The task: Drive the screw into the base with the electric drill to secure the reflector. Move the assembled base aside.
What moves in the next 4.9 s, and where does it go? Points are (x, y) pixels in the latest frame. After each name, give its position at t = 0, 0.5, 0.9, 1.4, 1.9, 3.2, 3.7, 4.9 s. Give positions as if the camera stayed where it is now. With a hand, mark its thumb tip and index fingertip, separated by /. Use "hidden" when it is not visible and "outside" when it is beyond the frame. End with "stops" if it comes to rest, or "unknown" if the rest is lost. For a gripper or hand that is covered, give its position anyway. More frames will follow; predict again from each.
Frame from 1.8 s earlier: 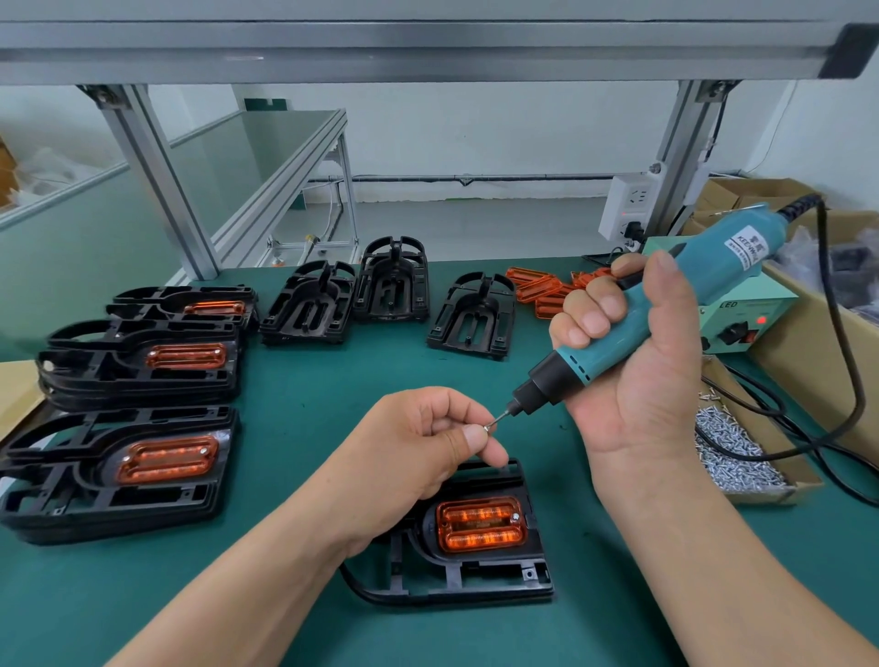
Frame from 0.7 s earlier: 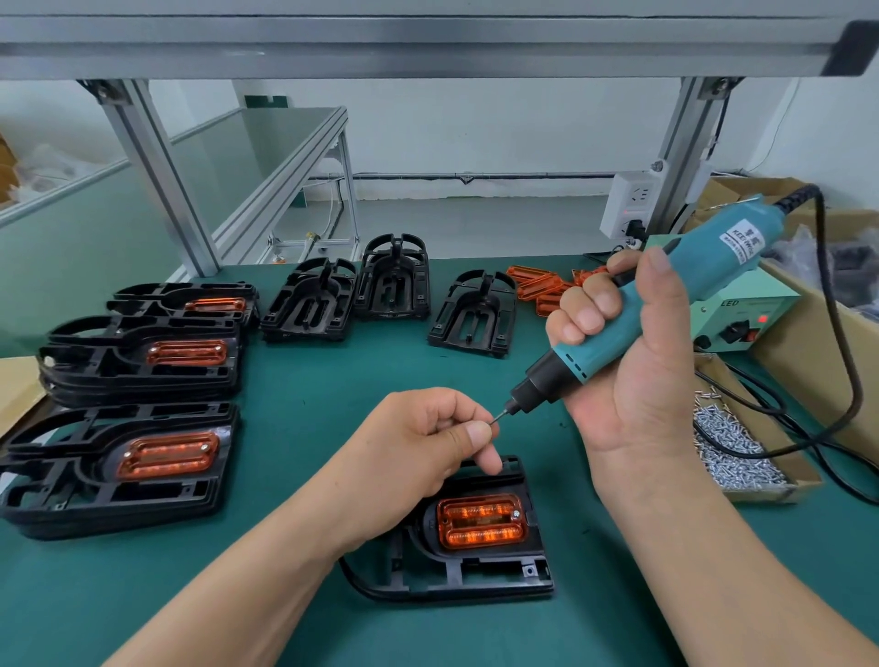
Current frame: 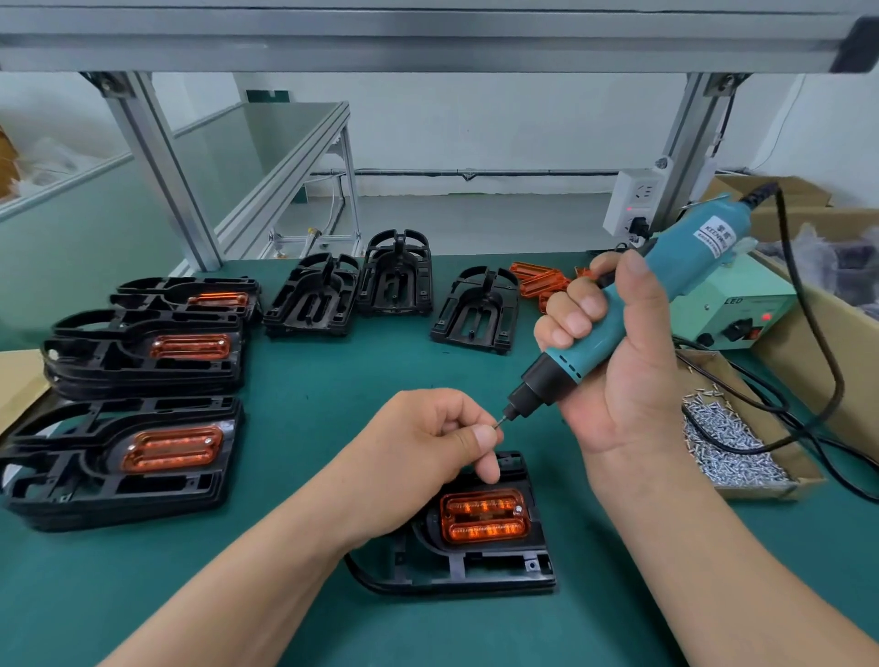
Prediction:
teal electric screwdriver: (629, 301) (616, 315) (613, 315) (622, 317) (558, 330) (419, 340) (433, 346) (590, 335)
black base with fitted orange reflector: (455, 528) (455, 528) (455, 528) (455, 528) (451, 528) (445, 533) (446, 532) (395, 484)
small silver screw: (496, 425) (496, 429) (494, 428) (479, 434) (453, 500) hidden hidden hidden
left hand: (488, 428)/(497, 443) (490, 430)/(488, 449) (488, 423)/(488, 446) (456, 393)/(487, 415) (447, 469)/(440, 446) (408, 457)/(395, 466) (413, 451)/(405, 458) (404, 420)/(404, 403)
right hand: (612, 261)/(597, 275) (600, 271)/(587, 289) (598, 273)/(584, 289) (615, 267)/(596, 287) (513, 308)/(507, 323) (354, 374)/(389, 402) (378, 380)/(373, 379) (607, 278)/(572, 303)

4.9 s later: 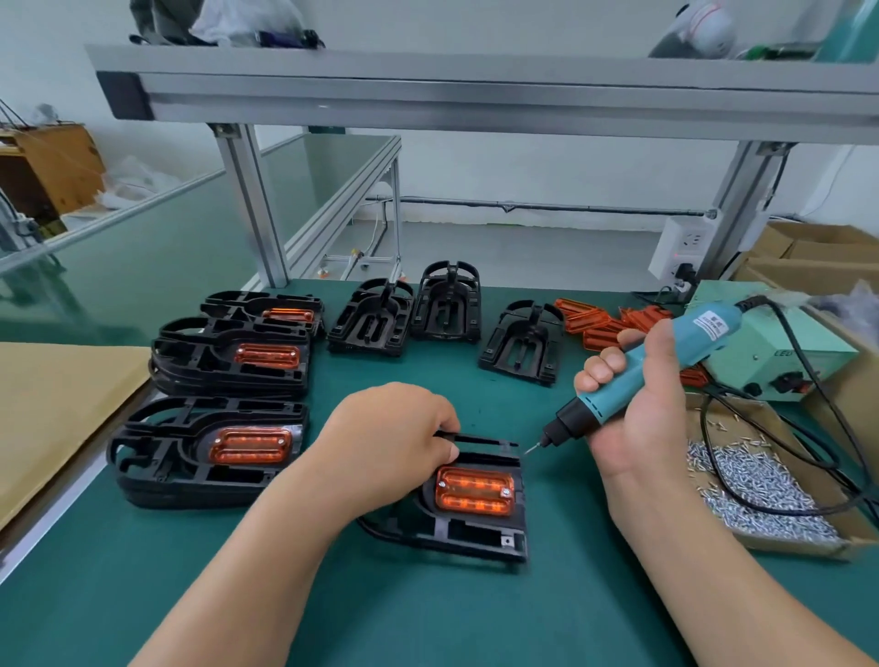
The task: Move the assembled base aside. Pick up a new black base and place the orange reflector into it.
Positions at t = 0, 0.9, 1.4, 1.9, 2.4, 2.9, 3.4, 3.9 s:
black base with fitted orange reflector: (446, 498) (215, 427) (218, 418) stops
black plastic base: (523, 341) (523, 341) (523, 341) (535, 334) (532, 385) (532, 414) (506, 409) (485, 419)
left hand: (457, 438)/(455, 422) (200, 383)/(221, 357) (421, 354)/(415, 363) (489, 333)/(472, 350) (500, 403)/(467, 423) (471, 397)/(502, 366) (483, 426)/(471, 416) (469, 386)/(454, 361)

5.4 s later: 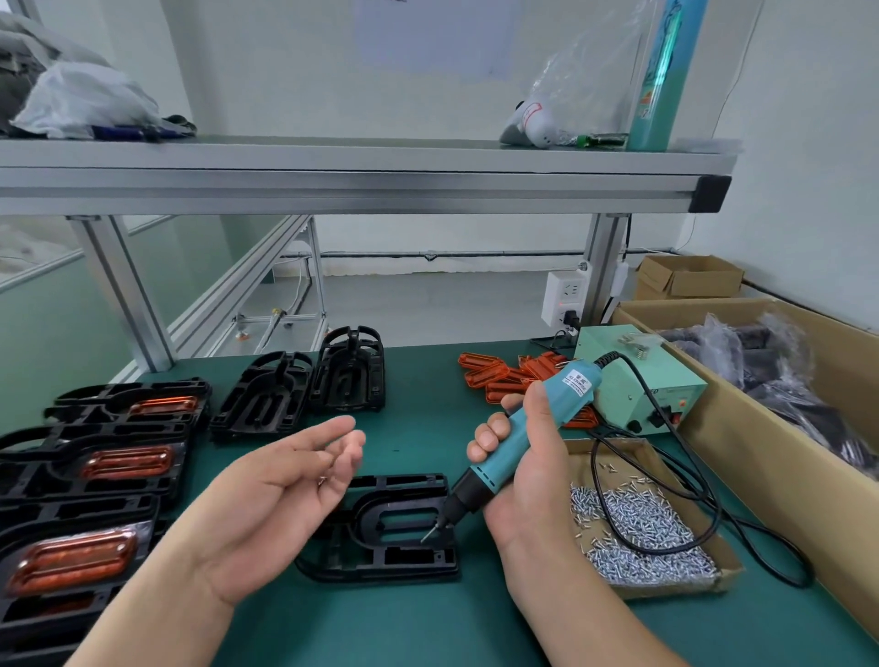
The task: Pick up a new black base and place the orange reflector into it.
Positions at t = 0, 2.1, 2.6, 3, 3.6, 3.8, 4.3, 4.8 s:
teal electric screwdriver: (522, 437) hidden hidden hidden (605, 432) (606, 431) (604, 431) (587, 424)
black plastic base: (380, 528) (380, 528) (380, 528) (380, 528) (380, 605) (380, 623) stops
orange reflector: hidden hidden hidden (495, 435) (495, 436) (495, 436) (492, 440) (421, 492)
left hand: (332, 468)/(358, 429) (533, 406)/(542, 378) (513, 418)/(513, 409) (490, 455)/(479, 441) (441, 503)/(378, 502) (457, 488)/(413, 498) (489, 437)/(465, 451) (402, 485)/(401, 495)

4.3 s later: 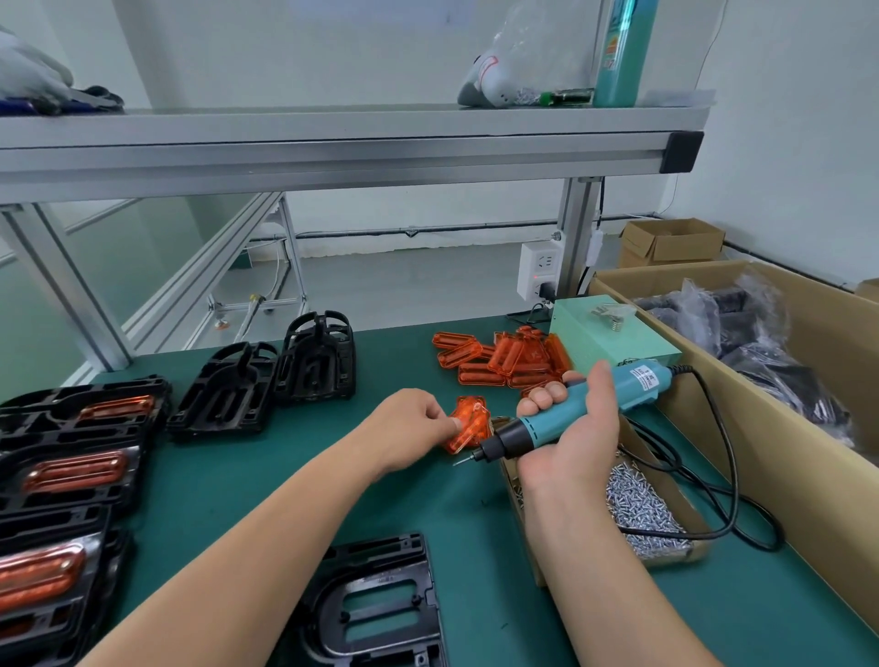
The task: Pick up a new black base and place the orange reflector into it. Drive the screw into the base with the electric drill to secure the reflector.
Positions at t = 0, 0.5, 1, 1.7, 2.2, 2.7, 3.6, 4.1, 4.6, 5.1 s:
teal electric screwdriver: (575, 408) (558, 403) (472, 426) (430, 451) (429, 454) (435, 453) (461, 431) (479, 418) (502, 411) (514, 408)
orange reflector: (464, 424) (386, 485) (354, 505) (359, 507) (362, 517) (361, 526) (373, 616) (385, 614) (375, 616) (375, 616)
left hand: (462, 420)/(439, 435) (369, 477)/(368, 488) (339, 494)/(333, 505) (339, 489)/(339, 498) (346, 493)/(328, 515) (347, 503)/(332, 521) (370, 580)/(349, 579) (395, 608)/(405, 576) (346, 512)/(381, 493) (378, 496)/(387, 511)
right hand: (591, 357)/(568, 379) (573, 347)/(547, 371) (426, 408)/(437, 405) (380, 469)/(391, 453) (384, 476)/(393, 462) (388, 469)/(397, 458) (415, 427)/(422, 424) (436, 400)/(444, 401) (465, 382)/(474, 386) (484, 371)/(490, 376)

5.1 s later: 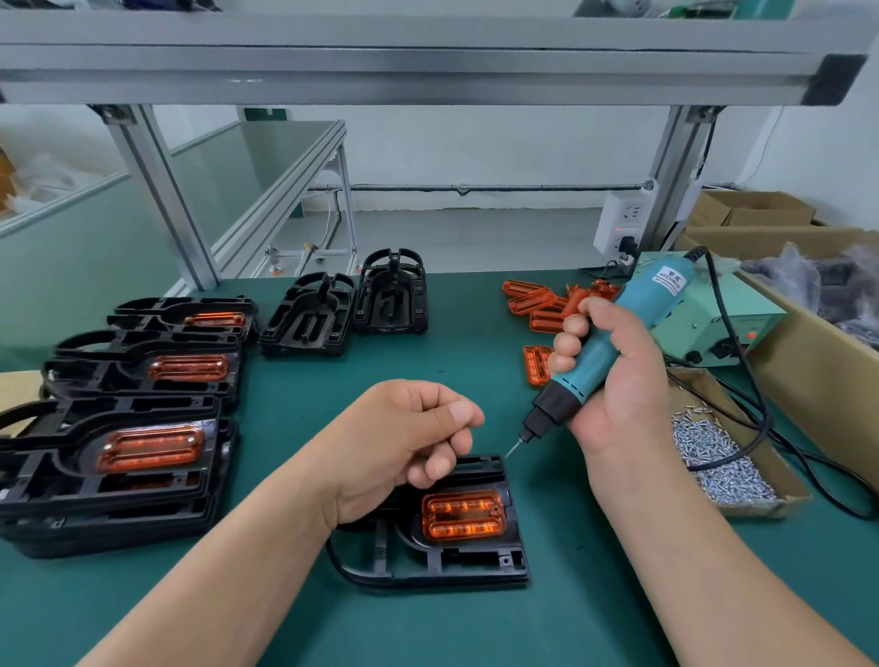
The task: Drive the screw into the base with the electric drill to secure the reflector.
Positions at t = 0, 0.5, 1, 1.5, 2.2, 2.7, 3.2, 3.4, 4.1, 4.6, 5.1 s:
teal electric screwdriver: (608, 344) (628, 341) (633, 340) (632, 337) (611, 340) (603, 342) (610, 350) stops
small silver screw: hidden hidden (489, 432) (494, 439) (488, 436) (484, 442) (490, 453) (489, 449) (489, 450) (493, 456) (490, 460)
left hand: (468, 412)/(476, 427) (471, 413)/(478, 432) (477, 438)/(487, 432) (481, 446)/(491, 438) (473, 444)/(486, 429) (475, 452)/(480, 436) (476, 457)/(488, 440) (479, 457)/(485, 431) (477, 453)/(490, 431) (485, 456)/(496, 434) (454, 431)/(478, 417)
right hand: (579, 306)/(586, 310) (609, 300)/(608, 308) (623, 293)/(617, 307) (618, 293)/(613, 306) (598, 291)/(588, 307) (579, 300)/(577, 310) (591, 309)/(590, 319) (590, 310)/(588, 321) (597, 310)/(588, 326) (584, 314)/(585, 326) (588, 313)/(587, 327)

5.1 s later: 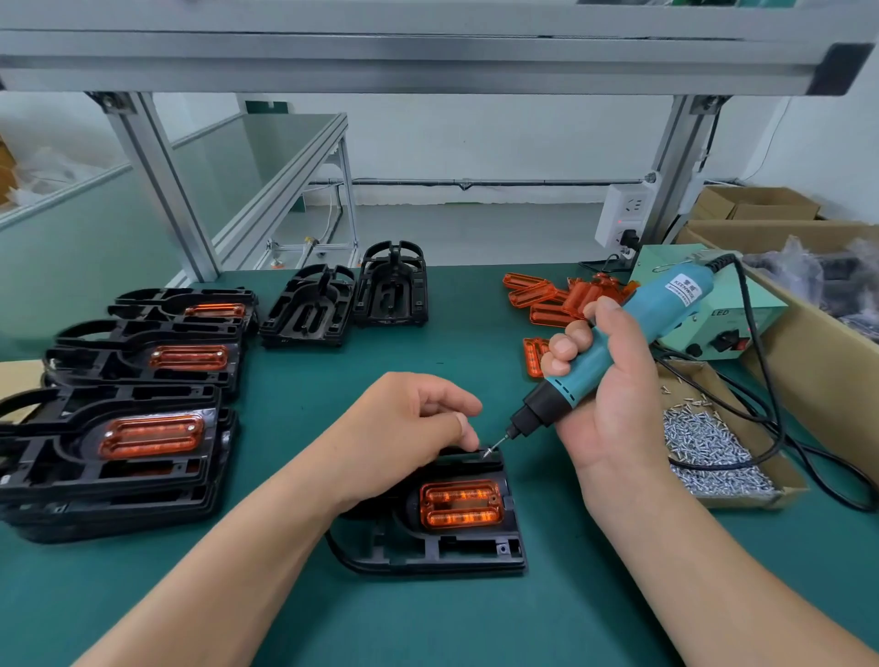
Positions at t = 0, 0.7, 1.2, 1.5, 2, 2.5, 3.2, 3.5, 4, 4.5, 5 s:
teal electric screwdriver: (613, 347) (592, 339) (579, 340) (576, 339) (574, 339) (576, 339) (574, 336) (539, 338) (524, 338) (554, 347) (562, 346)
small silver screw: (489, 451) (499, 488) (494, 494) (493, 496) (493, 496) (493, 496) (491, 496) hidden hidden hidden hidden
left hand: (453, 422)/(477, 408) (482, 471)/(465, 417) (477, 475)/(456, 433) (477, 477)/(454, 439) (476, 475)/(449, 441) (476, 477)/(451, 441) (476, 474)/(450, 443) (475, 476)/(437, 459) (473, 475)/(438, 452) (477, 475)/(451, 447) (474, 475)/(452, 444)
right hand: (588, 305)/(587, 318) (549, 312)/(558, 321) (528, 323)/(540, 331) (523, 324)/(536, 336) (521, 323)/(537, 333) (526, 319)/(539, 329) (515, 329)/(531, 341) (469, 354)/(474, 360) (456, 365)/(482, 379) (486, 353)/(482, 350) (488, 358)/(487, 350)

